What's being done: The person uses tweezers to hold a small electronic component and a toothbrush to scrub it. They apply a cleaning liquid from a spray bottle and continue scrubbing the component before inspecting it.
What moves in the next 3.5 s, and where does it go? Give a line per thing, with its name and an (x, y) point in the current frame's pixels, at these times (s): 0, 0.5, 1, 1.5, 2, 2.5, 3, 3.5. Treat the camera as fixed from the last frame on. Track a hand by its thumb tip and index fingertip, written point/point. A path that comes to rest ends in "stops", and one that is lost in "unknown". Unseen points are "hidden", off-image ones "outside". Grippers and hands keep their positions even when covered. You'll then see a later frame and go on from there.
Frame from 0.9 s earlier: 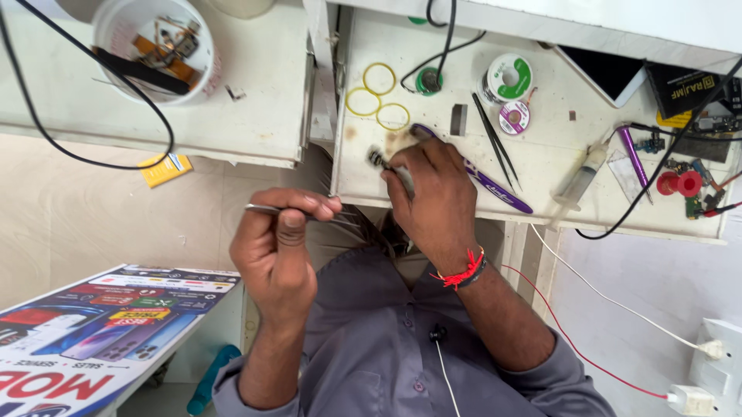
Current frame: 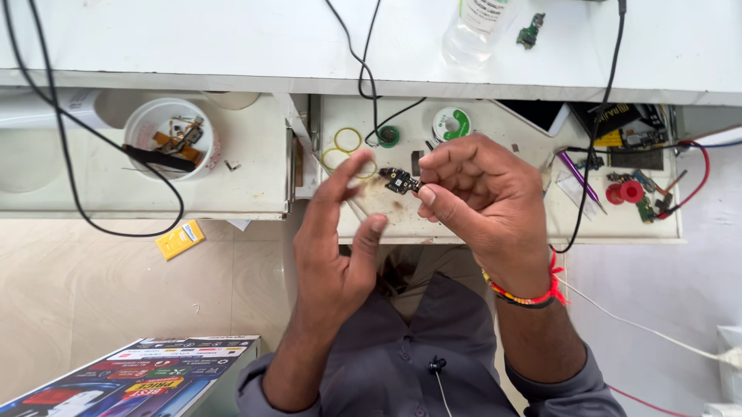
small black circuit board: (401, 181) (411, 209) (381, 160) (376, 153) (377, 156) (378, 157) (374, 158) (381, 152)
left hand: (383, 213)/(354, 159) (391, 226)/(372, 197) (373, 173)/(359, 145) (370, 166)/(360, 143) (372, 168)/(363, 143) (372, 169)/(363, 144) (369, 167)/(359, 144) (375, 166)/(368, 139)
right hand: (426, 190)/(427, 174) (433, 219)/(432, 188) (401, 171)/(398, 147) (392, 156)/(390, 140) (394, 163)/(392, 146) (393, 161)/(390, 146) (390, 167)/(388, 149) (392, 171)/(391, 142)

